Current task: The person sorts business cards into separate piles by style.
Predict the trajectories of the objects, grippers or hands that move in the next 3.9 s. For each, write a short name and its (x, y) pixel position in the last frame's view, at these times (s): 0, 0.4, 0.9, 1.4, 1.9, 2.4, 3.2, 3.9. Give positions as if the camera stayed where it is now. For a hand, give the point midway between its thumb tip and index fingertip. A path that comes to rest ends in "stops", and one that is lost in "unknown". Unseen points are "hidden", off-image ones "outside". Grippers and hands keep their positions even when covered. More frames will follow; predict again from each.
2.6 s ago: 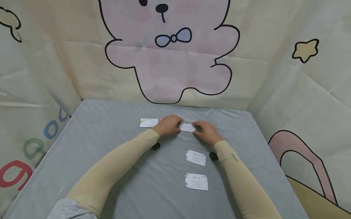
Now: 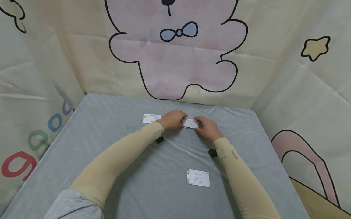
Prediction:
white business card with green leaf pattern: (199, 178) (199, 178) (199, 178) (199, 178) (199, 178) (199, 178) (196, 174) (189, 129)
left hand: (188, 121) (188, 122) (188, 122) (188, 123) (191, 151) (194, 177) (190, 174) (186, 128)
right hand: (197, 124) (197, 124) (197, 124) (198, 125) (204, 152) (208, 179) (206, 177) (198, 133)

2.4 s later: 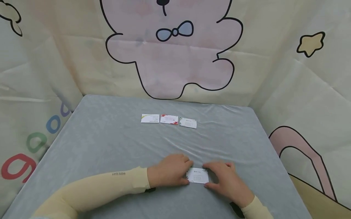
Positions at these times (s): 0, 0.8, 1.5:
white business card with green leaf pattern: (197, 175) (195, 172) (188, 128)
left hand: (192, 175) (189, 172) (184, 127)
right hand: (207, 177) (204, 175) (196, 131)

